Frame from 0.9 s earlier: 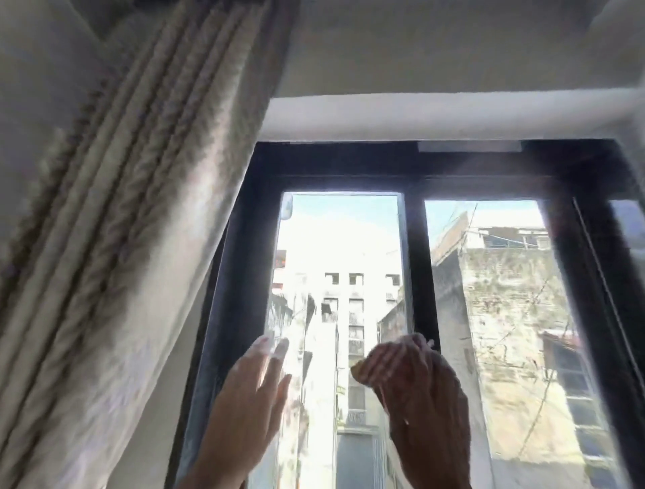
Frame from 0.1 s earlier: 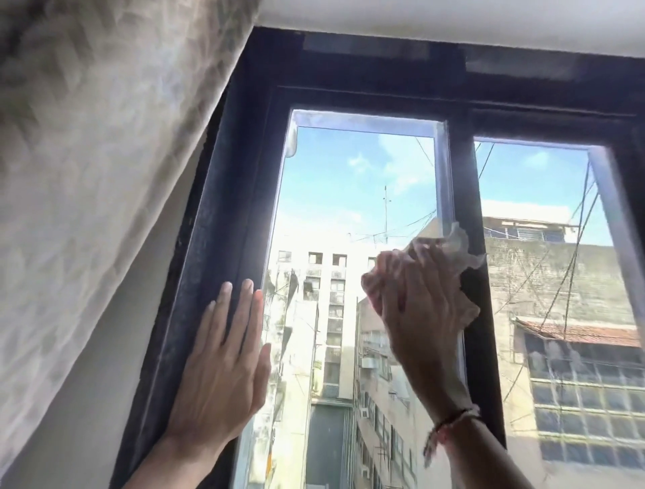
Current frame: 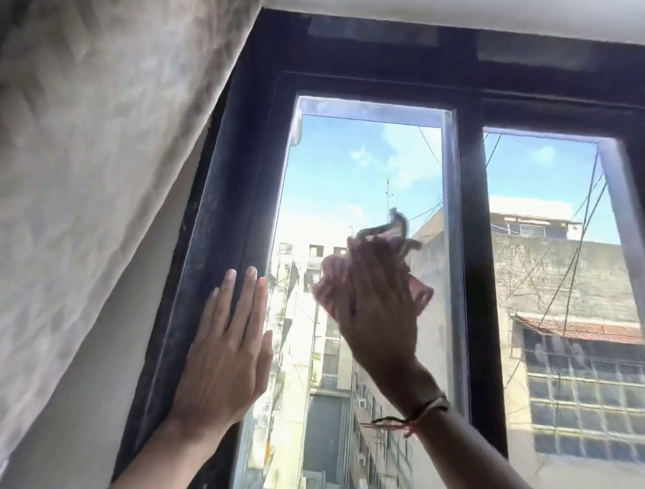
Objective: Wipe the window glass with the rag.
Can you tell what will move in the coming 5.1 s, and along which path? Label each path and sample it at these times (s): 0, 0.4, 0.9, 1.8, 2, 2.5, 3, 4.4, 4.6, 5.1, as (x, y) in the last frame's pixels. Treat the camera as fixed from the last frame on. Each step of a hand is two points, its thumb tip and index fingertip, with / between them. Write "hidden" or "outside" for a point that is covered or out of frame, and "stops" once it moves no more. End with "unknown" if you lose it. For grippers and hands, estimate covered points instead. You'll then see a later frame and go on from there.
pink patterned rag: (371, 270) (339, 333) (394, 293) (420, 389) outside (545, 301) (547, 361) (621, 382) (626, 330) outside
left hand: (262, 331)/(254, 283) (259, 336)/(254, 289) (277, 339)/(260, 289) (304, 344)/(267, 292) (444, 348)/(420, 287) (466, 343)/(454, 289) (467, 343)/(456, 289) (470, 351)/(455, 292) (472, 352)/(458, 294) outside
right hand: (351, 275)/(358, 253) (312, 345)/(310, 312) (366, 292)/(373, 269) (405, 410)/(406, 407) (638, 347)/(644, 313) (525, 298)/(518, 279) (527, 362)/(516, 327) (590, 389)/(577, 351) (595, 336)/(587, 304) outside

